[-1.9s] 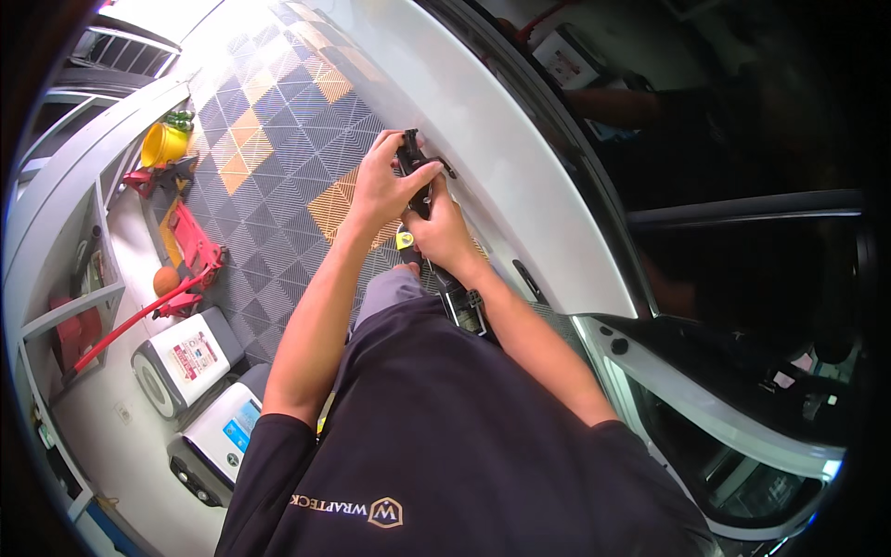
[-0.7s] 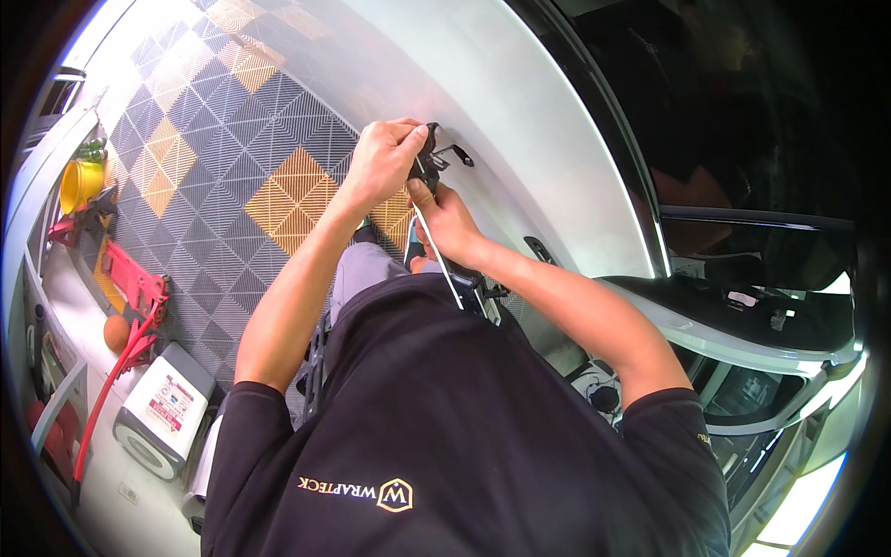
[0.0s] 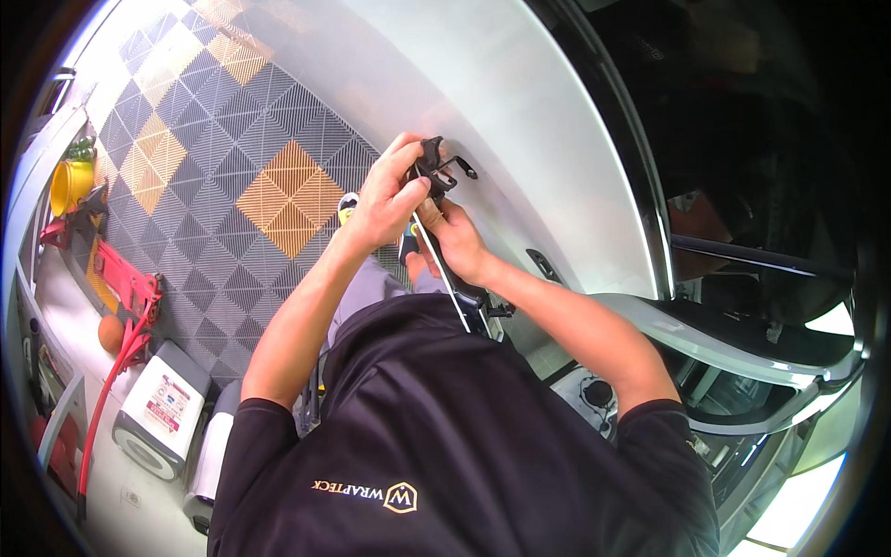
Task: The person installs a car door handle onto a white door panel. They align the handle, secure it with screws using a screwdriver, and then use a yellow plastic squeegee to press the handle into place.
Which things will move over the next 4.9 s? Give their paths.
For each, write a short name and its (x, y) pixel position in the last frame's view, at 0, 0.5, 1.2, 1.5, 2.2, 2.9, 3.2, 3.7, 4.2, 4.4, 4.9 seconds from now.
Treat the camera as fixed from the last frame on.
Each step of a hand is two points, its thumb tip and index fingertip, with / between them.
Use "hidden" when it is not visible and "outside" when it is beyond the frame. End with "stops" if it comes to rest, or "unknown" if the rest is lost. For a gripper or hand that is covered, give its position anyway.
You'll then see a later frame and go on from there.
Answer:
white and black car door handle: (443, 245) (440, 252) (455, 244) (461, 236) (445, 220) (462, 230) (459, 230) (460, 236) (465, 235) (463, 234) (450, 225)
left hand: (419, 184)/(438, 158) (430, 183)/(444, 153) (458, 195)/(452, 166) (441, 159)/(456, 171) (415, 208)/(435, 189) (446, 246)/(447, 185) (448, 245)/(444, 176) (452, 244)/(445, 174) (453, 243)/(457, 180) (452, 236)/(452, 173) (430, 210)/(445, 172)
right hand: (421, 194)/(413, 222) (438, 196)/(412, 222) (468, 206)/(425, 229) (479, 208)/(430, 228) (476, 233)/(447, 248) (474, 221)/(467, 258) (468, 223)/(462, 260) (465, 224)/(450, 260) (472, 223)/(450, 258) (471, 231)/(449, 252) (467, 208)/(429, 232)

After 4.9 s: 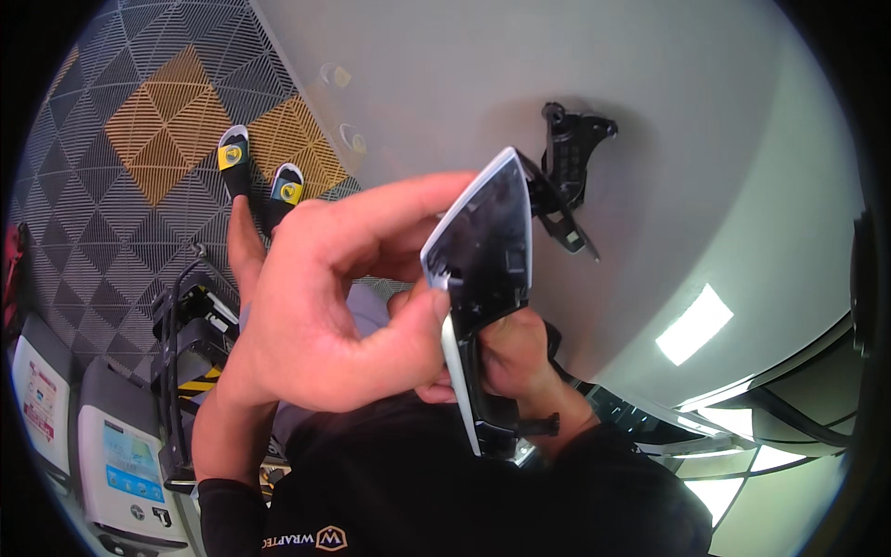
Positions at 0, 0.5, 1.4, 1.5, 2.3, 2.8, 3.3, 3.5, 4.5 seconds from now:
white and black car door handle: (466, 327) (464, 335) (453, 329) (451, 331) (433, 332) (444, 345) (445, 350) (443, 353) (437, 354)
small silver screwdriver: hidden hidden hidden hidden (559, 437) (517, 422) (526, 424) (531, 430) (466, 423)
left hand: (452, 311)/(473, 185) (427, 305)/(466, 193) (448, 355)/(435, 198) (451, 360)/(441, 197) (423, 205)/(499, 231) (441, 206)/(526, 229) (450, 209)/(527, 257) (453, 214)/(530, 247) (450, 231)/(516, 242)
right hand: (508, 294)/(387, 297) (503, 281)/(415, 320) (493, 268)/(422, 325) (494, 267)/(421, 330) (561, 440)/(530, 415) (484, 443)/(502, 410) (481, 427)/(502, 412) (476, 432)/(482, 412) (482, 483)/(462, 433)

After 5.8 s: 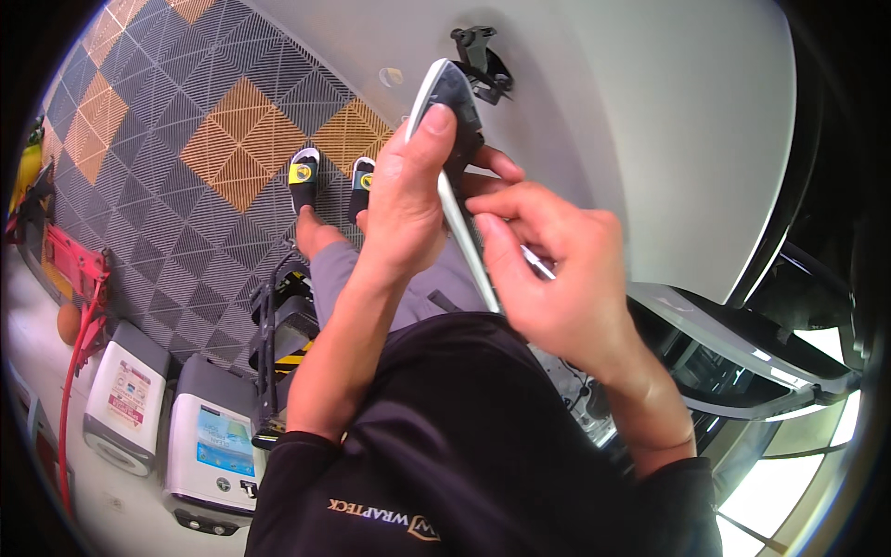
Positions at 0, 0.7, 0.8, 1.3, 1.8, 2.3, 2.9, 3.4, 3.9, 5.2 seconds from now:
white and black car door handle: (457, 188) (453, 202) (449, 206) (443, 198) (443, 189) (444, 186) (440, 188) (442, 184) stops
small silver screwdriver: (529, 256) (526, 260) (536, 250) (516, 266) (515, 273) (534, 242) (539, 268) (536, 270) (526, 275) (548, 275)
left hand: (433, 101)/(479, 128) (416, 96)/(477, 138) (403, 86)/(474, 129) (376, 80)/(470, 126) (387, 78)/(476, 121) (369, 72)/(462, 105) (343, 77)/(462, 108) (355, 72)/(466, 109) (355, 71)/(461, 104) (352, 67)/(459, 96)
right hand: (496, 224)/(482, 212) (501, 236)/(480, 219) (509, 234)/(482, 217) (495, 245)/(476, 226) (483, 249)/(476, 232) (489, 223)/(476, 204) (517, 255)/(496, 240) (515, 255)/(494, 238) (495, 258)/(483, 247) (515, 266)/(508, 255)

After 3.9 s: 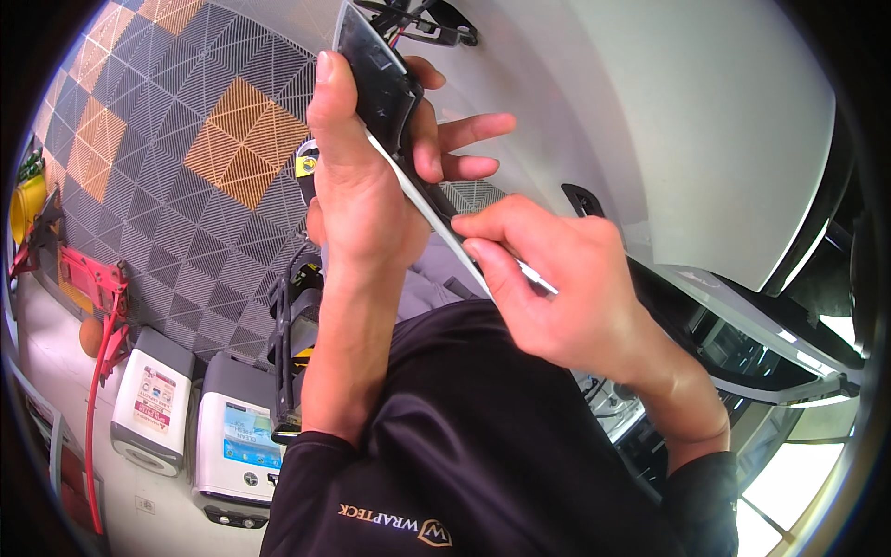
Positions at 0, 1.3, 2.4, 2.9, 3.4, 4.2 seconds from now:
white and black car door handle: (412, 167) (415, 165) (423, 186) (430, 167) (431, 176) (434, 179)
small silver screwdriver: (522, 267) (549, 266) (516, 272) (555, 258) (587, 263) (568, 272)
left hand: (288, 61)/(428, 74) (283, 57)/(425, 66) (442, 183)/(451, 155) (467, 192)/(456, 142) (466, 200)/(456, 140) (424, 186)/(464, 161)
right hand: (484, 249)/(468, 237) (509, 257)/(500, 244) (491, 261)/(486, 240) (526, 231)/(512, 223) (570, 246)/(551, 248) (541, 257)/(528, 254)

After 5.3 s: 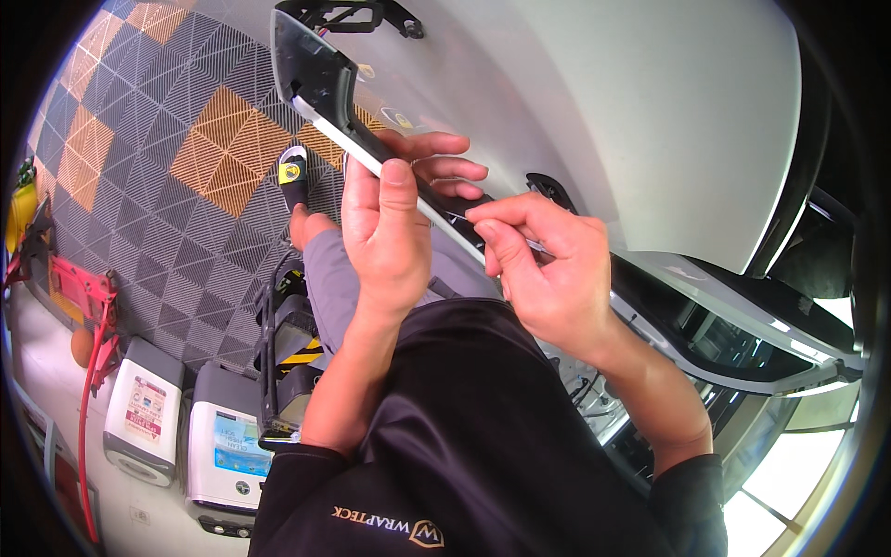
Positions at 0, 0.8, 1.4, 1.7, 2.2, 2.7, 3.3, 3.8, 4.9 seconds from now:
white and black car door handle: (383, 162) (380, 161) (378, 167) (387, 174) (396, 174) (398, 193) (398, 204) (379, 199) (400, 130)
small silver screwdriver: (515, 240) (516, 229) (503, 249) (485, 223) (454, 183) (537, 235) (499, 275) (379, 416) (289, 425)
left hand: (389, 160)/(411, 137) (388, 170)/(411, 145) (381, 174)/(406, 150) (390, 172)/(409, 157) (415, 173)/(421, 158) (410, 172)/(414, 162) (391, 193)/(392, 177) (374, 213)/(395, 194) (389, 108)/(409, 109)
right hand: (486, 224)/(480, 220) (478, 211)/(469, 221) (465, 228)/(454, 222) (461, 241)/(458, 232) (458, 250)/(467, 225) (540, 239)/(500, 212) (444, 313)/(501, 234) (367, 414)/(423, 399) (300, 431)/(300, 426)

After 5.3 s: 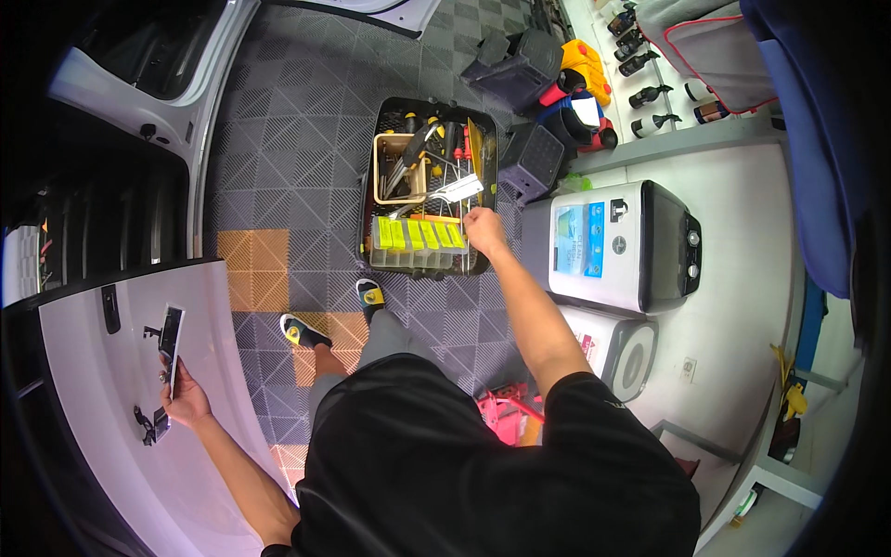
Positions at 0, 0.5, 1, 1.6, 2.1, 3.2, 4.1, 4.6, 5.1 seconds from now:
clear organizer box with lime-green compartments: (419, 242) (419, 242) (419, 242) (419, 242) (419, 242) (419, 242) (419, 242) (412, 246) (470, 173)
right hand: (469, 219)/(468, 219) (461, 214)/(458, 216) (442, 197)/(441, 181) (440, 210)/(437, 196) (477, 189)/(477, 183) (466, 150)/(486, 138) (450, 216)/(452, 209) (431, 249)/(431, 230) (497, 180)/(497, 173)

